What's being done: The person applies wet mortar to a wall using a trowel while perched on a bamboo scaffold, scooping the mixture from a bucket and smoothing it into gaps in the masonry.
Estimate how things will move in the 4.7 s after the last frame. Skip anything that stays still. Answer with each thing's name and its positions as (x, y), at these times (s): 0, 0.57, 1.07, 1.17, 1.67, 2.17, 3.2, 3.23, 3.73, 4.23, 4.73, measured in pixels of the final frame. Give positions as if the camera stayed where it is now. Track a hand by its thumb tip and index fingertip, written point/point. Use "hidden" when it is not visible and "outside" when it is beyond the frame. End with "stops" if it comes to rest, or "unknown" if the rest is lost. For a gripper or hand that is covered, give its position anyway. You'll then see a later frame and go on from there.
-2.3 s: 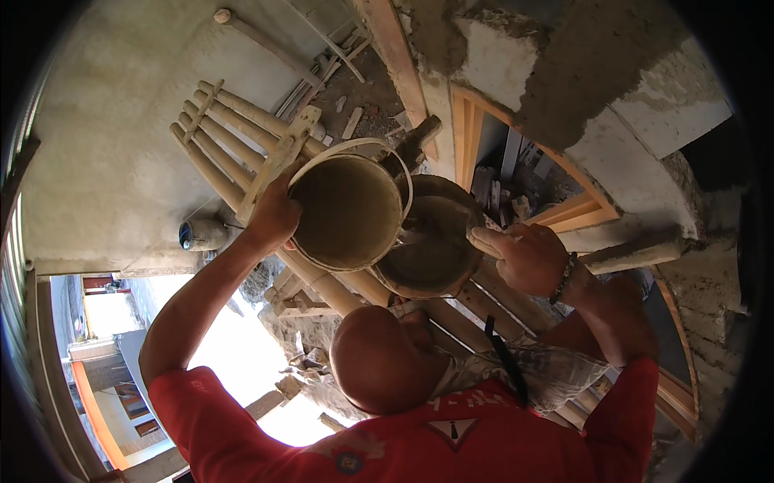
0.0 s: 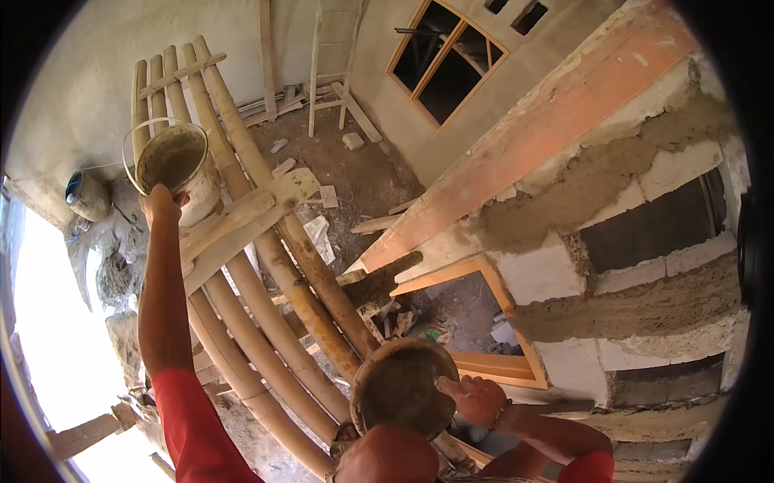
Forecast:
wooden-handled trowel: (433, 382) (459, 413) (414, 366) (416, 371) (420, 413) (432, 413) (420, 379) (419, 381) (421, 409) (435, 393) (428, 424)
left hand: (164, 190)/(162, 187) (187, 231)/(165, 220) (356, 404)/(353, 403) (354, 404)/(352, 404) (351, 407)/(346, 404) (352, 407)/(347, 407) (353, 406)/(349, 406) (352, 406)/(348, 407) (353, 408)/(349, 406) (353, 408)/(347, 407) (344, 409)/(340, 411)
right hand: (456, 395)/(445, 379) (477, 425)/(466, 410) (436, 386)/(435, 379) (442, 386)/(441, 381) (429, 426)/(424, 416) (456, 427)/(445, 405) (441, 395)/(436, 386) (442, 395)/(438, 388) (436, 428)/(419, 412) (458, 422)/(447, 401) (458, 439)/(446, 426)

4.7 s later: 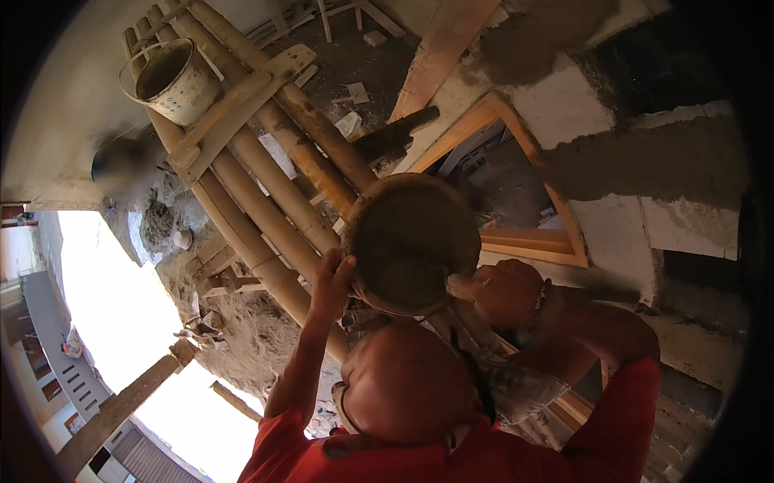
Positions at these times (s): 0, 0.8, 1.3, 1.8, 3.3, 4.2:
dark mortar bucket: (411, 244) (415, 231) (419, 215) (418, 227) (419, 244) (417, 243)
wooden-handled trowel: (443, 277) (425, 255) (443, 219) hidden (442, 256) (439, 256)
left hand: (352, 263)/(350, 267) (355, 255)/(353, 256) (355, 251)/(353, 242) (355, 252)/(353, 245) (361, 258)/(361, 261) (355, 253)/(354, 262)
right hand: (478, 299)/(464, 281) (437, 282)/(431, 278) (468, 249)/(453, 227) (447, 294)/(432, 279) (469, 277)/(457, 269) (465, 286)/(453, 271)

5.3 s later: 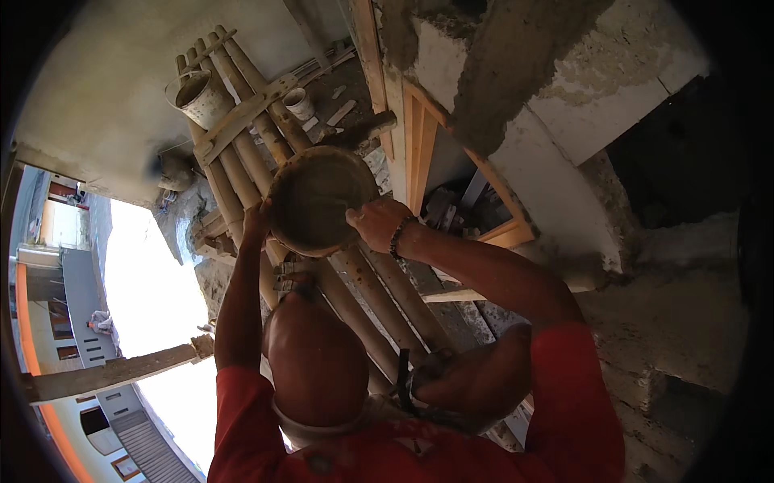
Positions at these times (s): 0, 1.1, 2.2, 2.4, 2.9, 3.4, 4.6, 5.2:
dark mortar bucket: (322, 200) (326, 219) stops
wooden-handled trowel: (339, 210) (345, 229) (334, 231) (338, 205) (313, 190) (339, 221) (339, 237) (329, 203)
left hand: (270, 197)/(274, 202) (298, 258)/(310, 260) (305, 261)/(311, 272) stops
right hand: (364, 227)/(365, 223) (355, 235)/(365, 237) (358, 235)/(346, 220) (361, 218)/(349, 205) (334, 199)/(336, 196) (360, 238)/(366, 236) (361, 249)/(355, 233) (346, 207)/(350, 203)

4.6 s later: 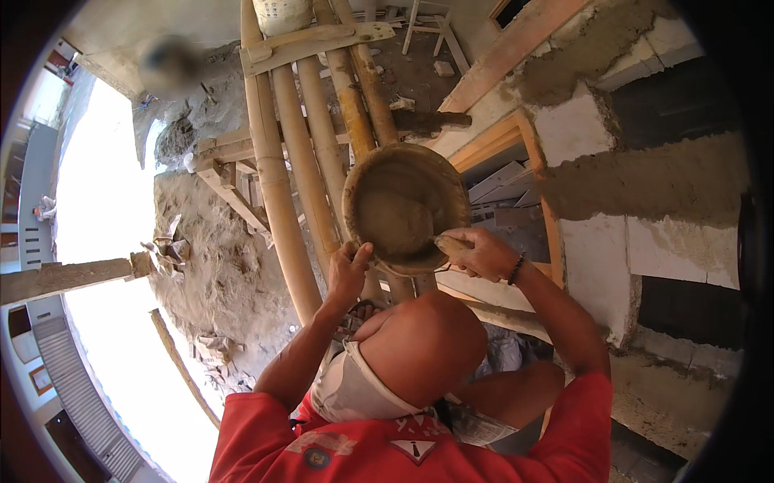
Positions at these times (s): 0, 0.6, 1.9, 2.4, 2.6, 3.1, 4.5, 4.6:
wooden-handled trowel: (426, 234) (412, 189) (448, 204) (439, 210) (439, 203) (435, 227) (516, 233) (555, 221)
right hand: (451, 258)/(442, 236) (432, 202)/(433, 200) (467, 222)/(457, 208) (462, 237)/(457, 229) (475, 233)/(473, 222) (456, 241)/(459, 227) (559, 274)/(557, 257) (587, 259)/(588, 245)

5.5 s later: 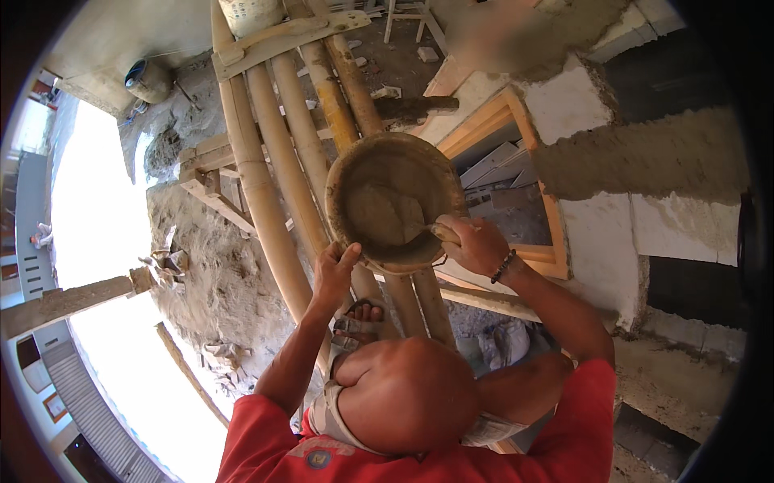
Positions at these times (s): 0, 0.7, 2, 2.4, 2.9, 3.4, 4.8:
wooden-handled trowel: (409, 222) (546, 218) (437, 214) (614, 215) (569, 198) (409, 223) (535, 210)
right hand: (443, 244)/(439, 221) (595, 274)/(593, 248) (493, 258)/(496, 230) (660, 281)/(658, 251) (612, 253)/(615, 226) (435, 239)/(431, 224) (586, 255)/(586, 222)

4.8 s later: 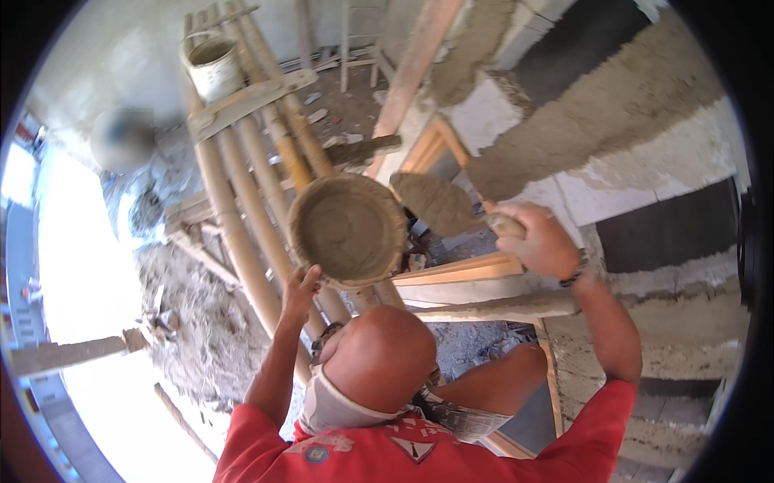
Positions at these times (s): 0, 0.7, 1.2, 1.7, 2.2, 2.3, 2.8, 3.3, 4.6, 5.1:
wooden-handled trowel: (450, 208) (366, 245) (530, 192) hidden (380, 206) (368, 212) (353, 237) (551, 172) (352, 251) (371, 237)
left hand: (314, 268)/(314, 277) (317, 270)/(314, 281) (309, 268)/(310, 277) (312, 268)/(311, 268) (317, 259)/(310, 251) (317, 261)/(310, 252) (308, 254)/(304, 244) (282, 225)/(256, 210) (520, 383)/(505, 353) (499, 392)/(489, 369)
right hand: (507, 234)/(501, 207) (402, 263)/(401, 246) (605, 260)/(610, 217) unknown

